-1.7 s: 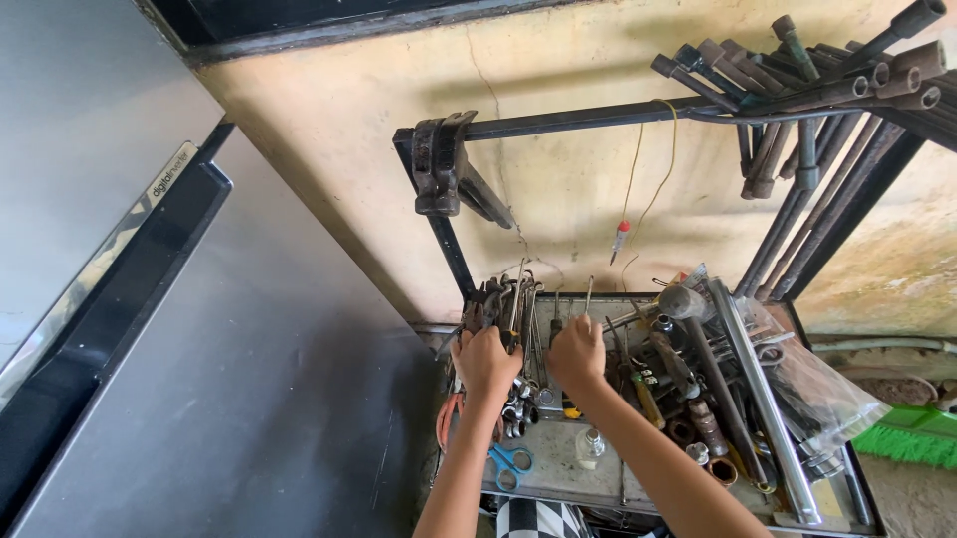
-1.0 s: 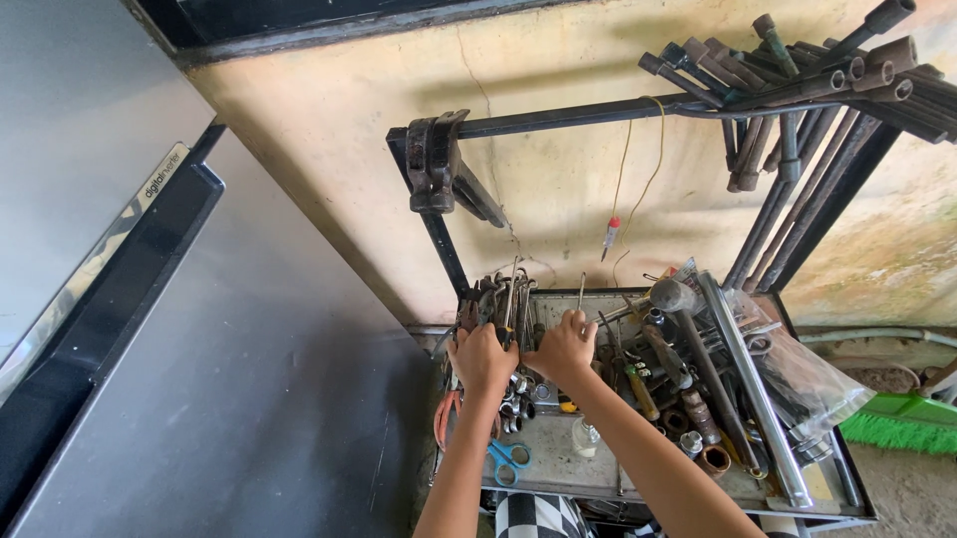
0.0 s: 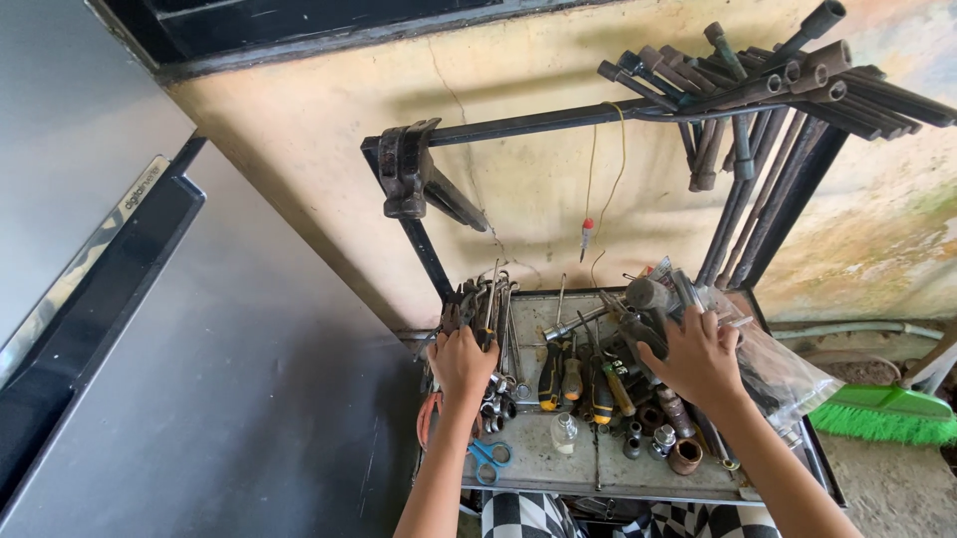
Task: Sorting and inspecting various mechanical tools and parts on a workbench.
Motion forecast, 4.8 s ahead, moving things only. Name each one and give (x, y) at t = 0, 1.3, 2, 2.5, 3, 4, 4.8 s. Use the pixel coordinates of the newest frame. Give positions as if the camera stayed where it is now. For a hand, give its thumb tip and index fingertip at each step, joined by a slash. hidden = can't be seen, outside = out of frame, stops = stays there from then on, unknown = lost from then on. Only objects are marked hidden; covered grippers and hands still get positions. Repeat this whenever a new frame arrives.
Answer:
black and yellow screwdriver: (549, 377) (537, 378) (531, 362) (530, 357) (526, 343) (517, 342) (527, 361)
left hand: (492, 343)/(471, 344) (492, 340)/(472, 344) (491, 339)/(472, 344) (492, 341)/(472, 345) (494, 340)/(474, 345) (493, 339)/(474, 341) (520, 334)/(500, 323)
right hand: (644, 353)/(672, 336) (525, 379)/(554, 362) (526, 389)/(544, 361) (522, 374)/(543, 362) (517, 347)/(540, 338) (508, 344)/(533, 347) (566, 378)/(582, 370)

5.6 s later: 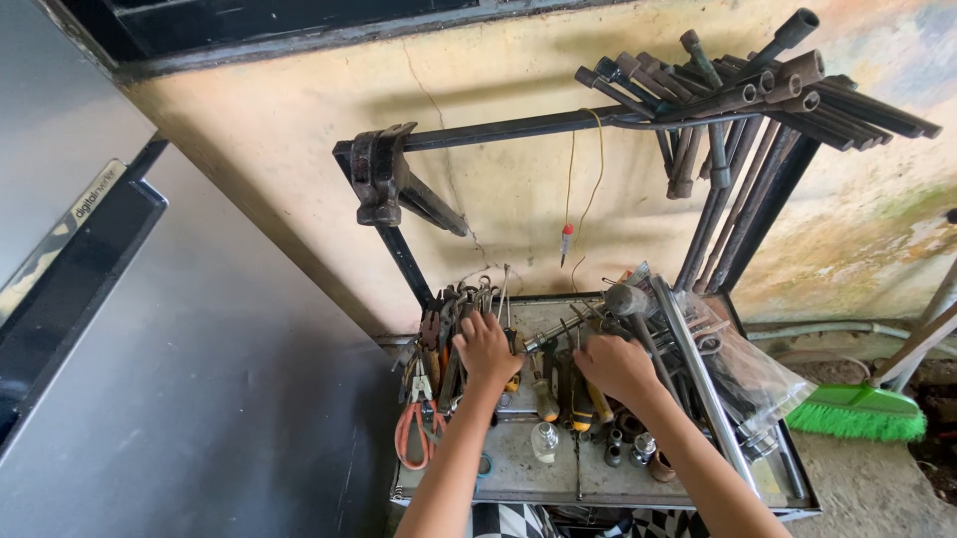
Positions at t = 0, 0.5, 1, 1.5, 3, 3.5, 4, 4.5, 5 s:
black and yellow screwdriver: (580, 400) (579, 397) (586, 385) (518, 348) (517, 349) (517, 352) (516, 355) stops
amber-handled screwdriver: (544, 398) (544, 398) (544, 398) (544, 398) (539, 383) (535, 377) (536, 383) (538, 369) (536, 364)
left hand: (519, 361)/(489, 326) (523, 361)/(504, 329) (522, 370)/(504, 328) (511, 337)/(511, 321) (520, 389)/(522, 346) (540, 408)/(522, 345) (534, 396)/(521, 349) (516, 389)/(521, 350) (501, 359)/(495, 329)
right hand: (574, 351)/(589, 355) (567, 406)/(588, 397) (566, 382)/(606, 399) (504, 359)/(529, 361) (534, 403)/(552, 394) (549, 352)/(562, 362) (538, 405)/(557, 383) (532, 390)/(542, 363) (528, 379)/(548, 369)

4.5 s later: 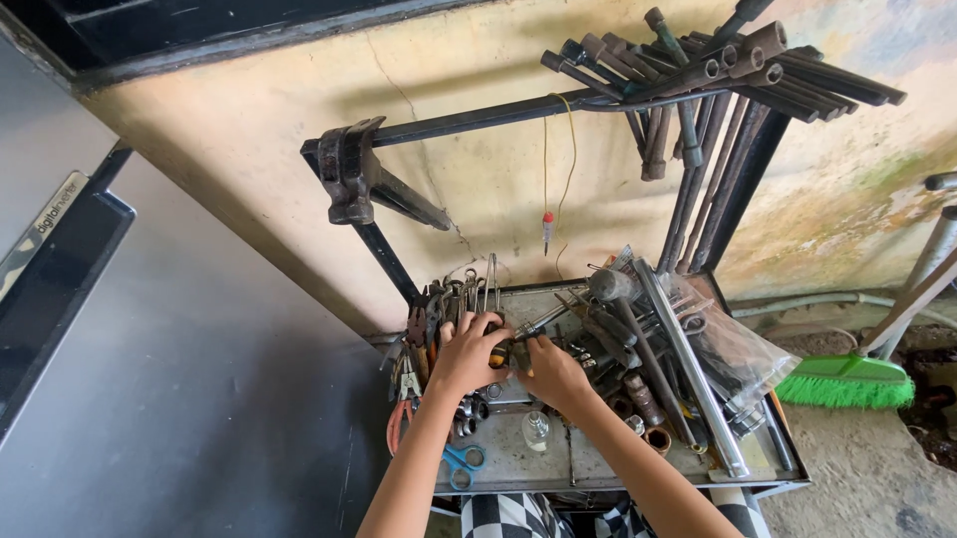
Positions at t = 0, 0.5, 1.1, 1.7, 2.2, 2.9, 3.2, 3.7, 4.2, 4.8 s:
amber-handled screwdriver: (522, 356) (520, 353) (520, 325) (499, 336) stops
slim yellow-handled tool: (551, 403) (551, 403) (551, 403) (551, 403) (528, 400) (486, 310) (477, 312) (483, 323) (488, 332) (488, 332)
left hand: (504, 377)/(507, 338) (488, 348)/(481, 319) (480, 335)/(467, 309) (483, 329)/(485, 316) (472, 317)/(472, 306) (490, 339)/(482, 314) (492, 346)/(487, 321) (502, 335)/(498, 315) (559, 415)/(520, 363) (557, 428)/(537, 400)
right hand: (521, 378)/(530, 350) (516, 367)/(536, 356) (521, 334)/(543, 338) (515, 329)/(523, 326) (532, 392)/(553, 377) (491, 316)/(506, 321) (499, 311)/(513, 317) (573, 320)/(579, 314) (623, 368)/(627, 361) (634, 396)/(649, 379)

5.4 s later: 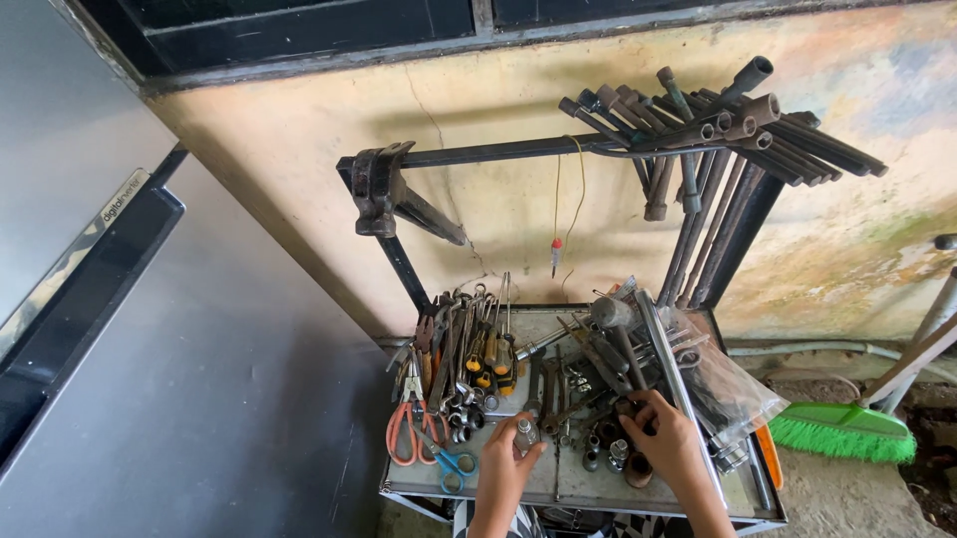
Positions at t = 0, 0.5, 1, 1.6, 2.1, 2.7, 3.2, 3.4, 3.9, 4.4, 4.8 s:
small clear bottle: (525, 435) (519, 429) (518, 428) (509, 423) stops
blue-handled scissors: (450, 465) (450, 465) (450, 465) (450, 465) (450, 465) (450, 465) (450, 465) (441, 460) (442, 443) (411, 423) (410, 432)
left hand: (544, 445)/(528, 414) (540, 442)/(525, 410) (538, 438)/(524, 406) (532, 432)/(517, 405) (534, 428)/(518, 401) (525, 432)/(519, 400) (500, 448)/(472, 420) (459, 460)/(425, 462) (457, 454)/(437, 453) (413, 419)/(402, 418) (407, 425)/(403, 418)
right hand: (623, 421)/(634, 398) (617, 418)/(630, 402) (631, 397)/(637, 391) (579, 418)/(565, 396) (563, 413)/(558, 401) (516, 431)/(527, 408) (506, 430)/(531, 408) (508, 427)/(533, 411) (507, 435)/(527, 411) stops

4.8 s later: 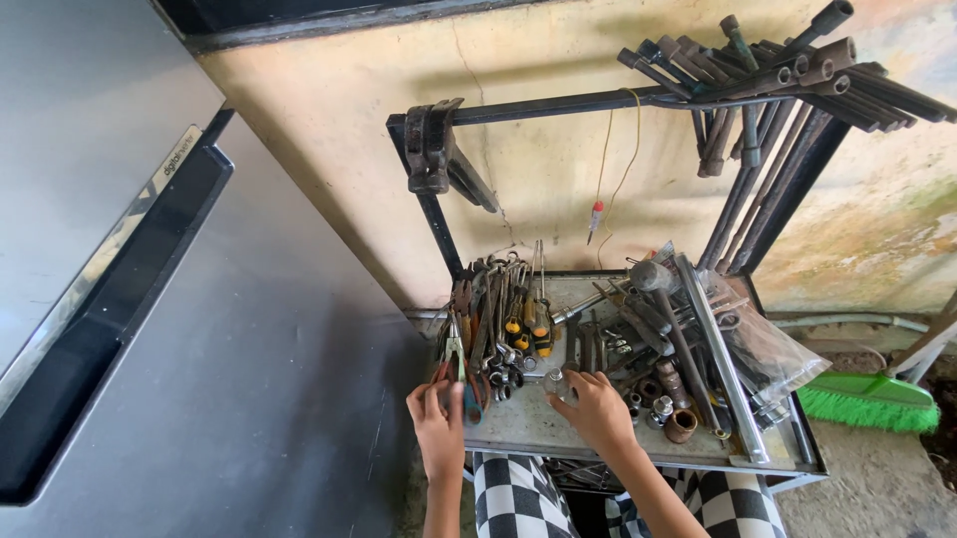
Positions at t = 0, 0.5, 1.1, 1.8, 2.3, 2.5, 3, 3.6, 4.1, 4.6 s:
small clear bottle: (556, 384) (542, 400) (496, 413) (493, 414) (493, 409) (493, 407) (493, 406) (493, 407) stops
shiny chrome socket: (659, 411) (659, 411) (659, 411) (663, 408) (525, 372) (525, 365) stops
dark steel socket: (632, 407) (632, 407) (632, 407) (632, 407) (632, 407) (632, 407) (599, 402) (565, 398) (524, 415) (516, 410)
left hand: (453, 387)/(447, 382) (466, 401)/(451, 401) (486, 420)/(474, 389) (510, 423)/(484, 401) (512, 418)/(485, 400) (511, 421)/(483, 398) (512, 420)/(484, 402) (510, 421)/(485, 404) (508, 433)/(487, 404) (527, 429)/(474, 393)
right hand: (549, 399)/(566, 375) (533, 416)/(547, 390) (497, 430)/(519, 383) (648, 419)/(666, 398) (517, 397)/(528, 378) (509, 383)/(527, 389) (545, 387)/(559, 377) (562, 410)/(570, 400) (528, 428)/(532, 415) (603, 413)/(613, 393)

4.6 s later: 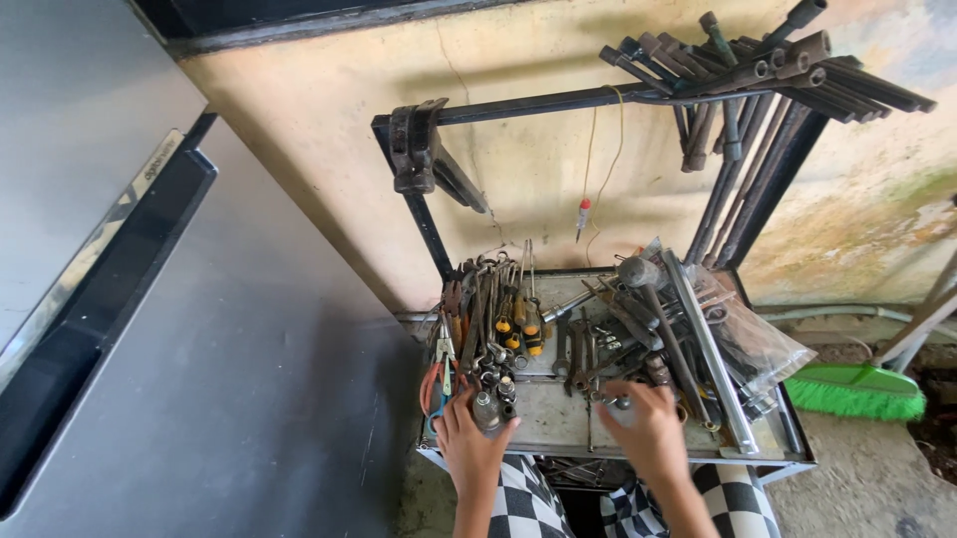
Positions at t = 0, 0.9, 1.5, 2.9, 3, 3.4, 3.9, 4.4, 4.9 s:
large rusty socket: (677, 412) (543, 397) (529, 406) (541, 387) (539, 388) stops
short steel socket: (622, 402) (622, 402) (622, 402) (622, 402) (622, 402) (622, 402) (622, 402) (618, 380) (560, 392)
left hand: (523, 426)/(469, 391) (510, 430)/(469, 404) (508, 424)/(472, 402) (542, 406)/(528, 389) (540, 410)/(528, 390) (536, 411)/(526, 383) (547, 411)/(541, 368) (562, 411)/(548, 363) (568, 404)/(555, 378)
right hand: (598, 408)/(607, 388) (541, 414)/(544, 378) (516, 419)/(525, 400) (539, 404)/(542, 382) (540, 404)/(535, 382) (538, 398)/(539, 377) (626, 409)/(631, 370) (631, 392)/(631, 375) (582, 394)/(568, 391)

